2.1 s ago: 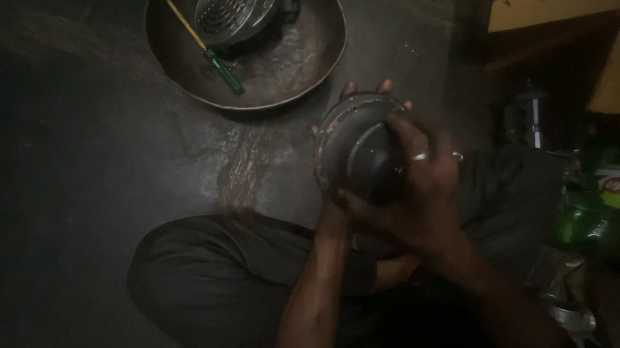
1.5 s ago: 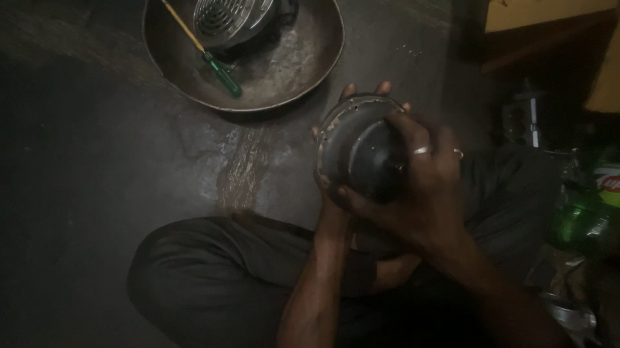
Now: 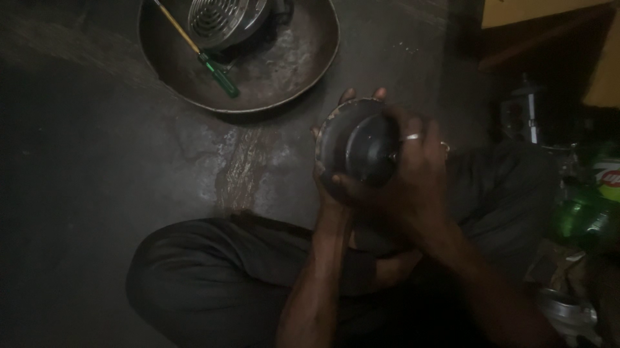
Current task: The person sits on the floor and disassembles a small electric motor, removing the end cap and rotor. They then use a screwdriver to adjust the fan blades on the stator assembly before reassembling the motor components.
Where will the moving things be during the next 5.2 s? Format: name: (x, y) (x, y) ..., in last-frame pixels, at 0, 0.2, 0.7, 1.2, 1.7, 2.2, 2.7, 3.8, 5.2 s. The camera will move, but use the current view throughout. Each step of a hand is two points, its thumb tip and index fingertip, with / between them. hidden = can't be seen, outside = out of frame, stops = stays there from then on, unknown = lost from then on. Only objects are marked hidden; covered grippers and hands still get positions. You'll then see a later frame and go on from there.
black domed motor end cap: (360, 151) (361, 151) (362, 152) (364, 155) (412, 221) (388, 252) (393, 249) stops
round black motor housing with square metal plate: hidden hidden (359, 145) (361, 146) (357, 150) (343, 156) (345, 155) (356, 158) (362, 162)
left hand: (308, 129)/(355, 92) (311, 130)/(356, 94) (310, 131)/(355, 92) (319, 134)/(360, 92) (307, 135)/(343, 93) (292, 137)/(323, 96) (325, 143)/(346, 116) (385, 161)/(355, 111) (354, 151)/(363, 118)
right hand: (338, 183)/(392, 111) (339, 185)/(392, 112) (339, 189)/(389, 114) (342, 191)/(387, 116) (399, 261)/(426, 178) (385, 268)/(386, 216) (357, 159)/(331, 123) (374, 122)/(375, 100) (368, 117)/(367, 104)

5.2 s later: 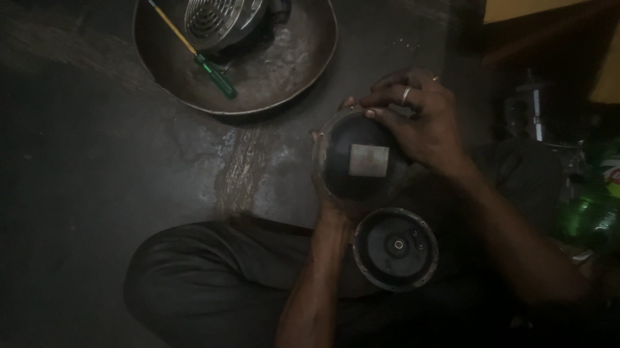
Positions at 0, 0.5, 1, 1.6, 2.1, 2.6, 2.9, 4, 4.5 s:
black domed motor end cap: (395, 249) (395, 249) (395, 249) (395, 249) (395, 249) (395, 249) (394, 250) (450, 242) (381, 159)
round black motor housing with square metal plate: (362, 160) (363, 162) (364, 162) (361, 159) (354, 155) (352, 157) (350, 159) (337, 180) (347, 135)
left hand: (354, 149)/(364, 115) (310, 137)/(353, 108) (311, 138)/(351, 105) (307, 136)/(347, 100) (298, 131)/(337, 92) (292, 134)/(332, 93) (292, 139)/(332, 98) (316, 48)/(359, 13) (320, 119)/(355, 84)
right hand: (369, 114)/(367, 100) (366, 117)/(365, 101) (367, 116)/(366, 101) (385, 101)/(390, 80) (400, 219)/(397, 203) (387, 288)/(366, 229) (385, 281)/(374, 218) (391, 249)/(419, 181) (366, 203)/(414, 113)

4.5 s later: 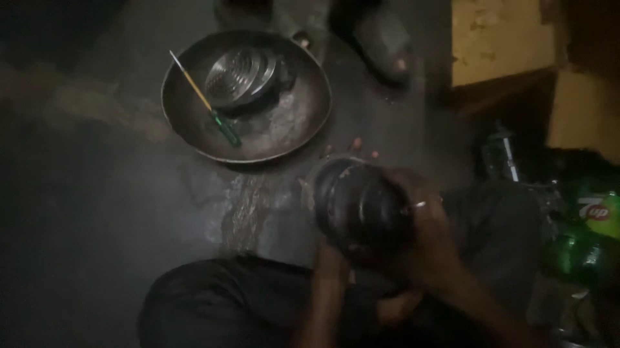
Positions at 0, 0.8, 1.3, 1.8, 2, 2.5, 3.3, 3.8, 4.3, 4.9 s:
black domed motor end cap: (364, 209) (338, 201) (337, 201) (336, 202) (336, 202) (339, 202) (339, 203) (341, 204) (341, 204) (349, 207)
left hand: (317, 176)/(346, 148) (319, 183)/(343, 153) (323, 185)/(345, 155) (305, 184)/(341, 153) (306, 184)/(341, 154) (310, 183)/(344, 155) (306, 185)/(342, 156) (307, 186)/(341, 159) (308, 191)/(340, 161) (305, 190)/(336, 158)
right hand: (358, 247)/(391, 173) (331, 242)/(358, 172) (334, 253)/(354, 180) (332, 249)/(353, 179) (334, 249)/(353, 179) (331, 250)/(351, 180) (332, 250)/(352, 180) (332, 249)/(350, 180) (334, 255)/(360, 177) (383, 257)/(412, 191)

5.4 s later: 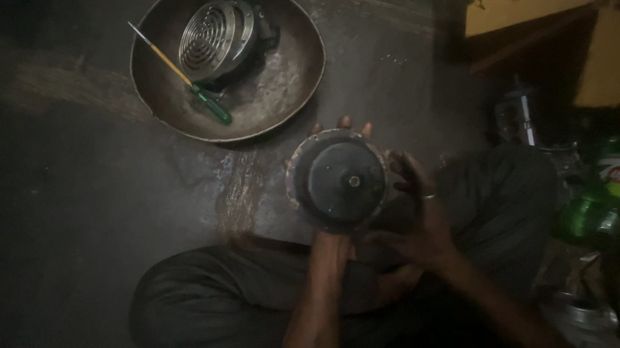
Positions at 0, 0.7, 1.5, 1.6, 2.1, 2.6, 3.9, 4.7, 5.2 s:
black domed motor end cap: (339, 180) (344, 184) (351, 184) (357, 184) (362, 190) (392, 218) (390, 274) stops
left hand: (307, 172)/(323, 124) (319, 150)/(321, 121) (318, 160)/(331, 125) (318, 171)/(337, 127) (322, 173)/(342, 131) (301, 169)/(335, 129) (344, 174)/(350, 131) (400, 182)/(364, 134) (392, 182)/(363, 140)
right hand: (368, 237)/(406, 157) (445, 107)/(402, 66) (412, 183)/(414, 111) (404, 204)/(419, 124) (365, 261)/(390, 170) (415, 220)/(409, 190) (344, 183)/(318, 144) (352, 147)/(347, 128) (349, 144)/(345, 130)

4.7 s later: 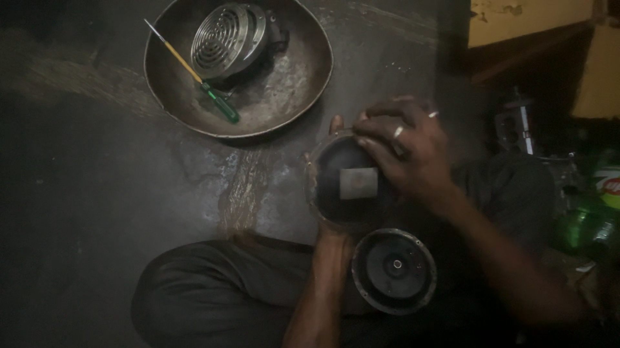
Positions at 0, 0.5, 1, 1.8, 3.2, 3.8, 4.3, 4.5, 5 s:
black domed motor end cap: (393, 271) (393, 271) (393, 271) (393, 271) (392, 270) (443, 265) (343, 187) stops
round black motor housing with square metal plate: (355, 182) (357, 184) (356, 184) (356, 183) (347, 179) (341, 183) hidden hidden hidden
left hand: (408, 182)/(375, 132) (401, 181)/(374, 138) (368, 176)/(351, 130) (313, 163)/(344, 128) (299, 157)/(325, 121) (301, 159)/(328, 121) (307, 154)/(332, 119) (307, 158)/(332, 123) (304, 161)/(333, 126)
right hand: (362, 144)/(359, 125) (359, 141)/(356, 127) (358, 141)/(358, 125) (357, 140)/(360, 127) (384, 307)/(380, 238) (426, 315)/(437, 229) (338, 235)/(364, 153) (330, 231)/(360, 153) (333, 236)/(358, 160)

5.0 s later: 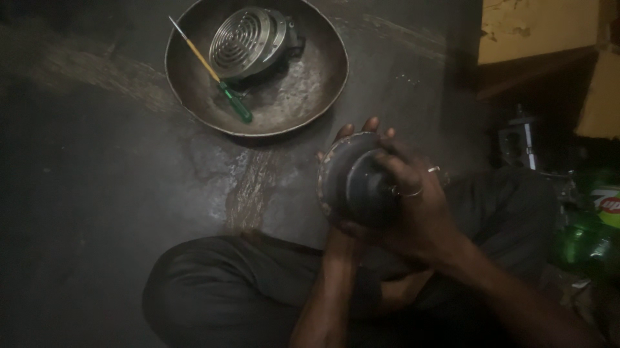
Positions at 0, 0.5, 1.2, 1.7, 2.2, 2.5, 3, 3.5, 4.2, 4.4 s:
black domed motor end cap: (365, 185) (364, 185) (367, 186) (368, 186) (366, 186) (370, 186) (371, 185) (385, 180) hidden hidden
round black motor housing with square metal plate: hidden hidden hidden hidden hidden hidden hidden (350, 173) (374, 201) (367, 213)
left hand: (320, 160)/(351, 128) (320, 162)/(352, 127) (320, 161)/(353, 128) (324, 168)/(352, 131) (328, 172)/(351, 135) (328, 165)/(354, 131) (348, 175)/(358, 136) (321, 168)/(341, 154) (346, 172)/(348, 164) (339, 184)/(339, 180)
right hand: (347, 232)/(382, 157) (348, 232)/(385, 158) (349, 229)/(386, 159) (352, 231)/(386, 160) (349, 230)/(380, 158) (351, 227)/(390, 152) (368, 240)/(376, 196) (386, 187)/(390, 160) (398, 173)/(374, 178) (392, 185)/(387, 172)

